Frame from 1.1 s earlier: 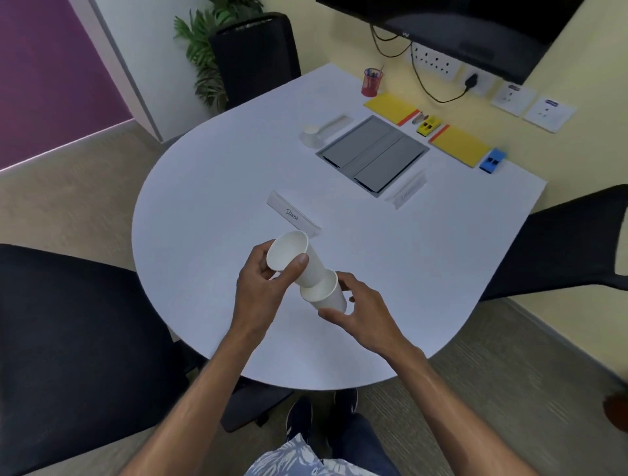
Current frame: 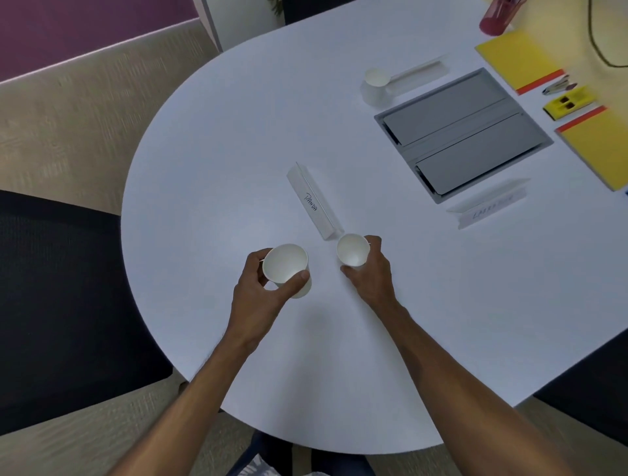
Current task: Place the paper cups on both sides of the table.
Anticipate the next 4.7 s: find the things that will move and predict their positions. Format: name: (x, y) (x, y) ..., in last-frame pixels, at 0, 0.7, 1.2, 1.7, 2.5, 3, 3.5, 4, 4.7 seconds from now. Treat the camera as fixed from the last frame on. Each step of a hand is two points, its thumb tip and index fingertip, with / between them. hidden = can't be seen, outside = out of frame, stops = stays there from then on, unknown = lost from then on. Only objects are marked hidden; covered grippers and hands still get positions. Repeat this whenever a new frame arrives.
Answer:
white paper cup: (287, 270) (276, 272) (298, 299) (515, 438) outside outside outside outside (573, 173)
left hand: (305, 275)/(279, 251) (293, 282)/(269, 254) (315, 323)/(298, 274) outside/(517, 395) outside outside outside outside (563, 235)/(528, 220)
right hand: (342, 268)/(362, 244) (345, 279)/(376, 242) (396, 309)/(411, 288) outside/(614, 466) outside outside outside outside (567, 191)/(576, 160)

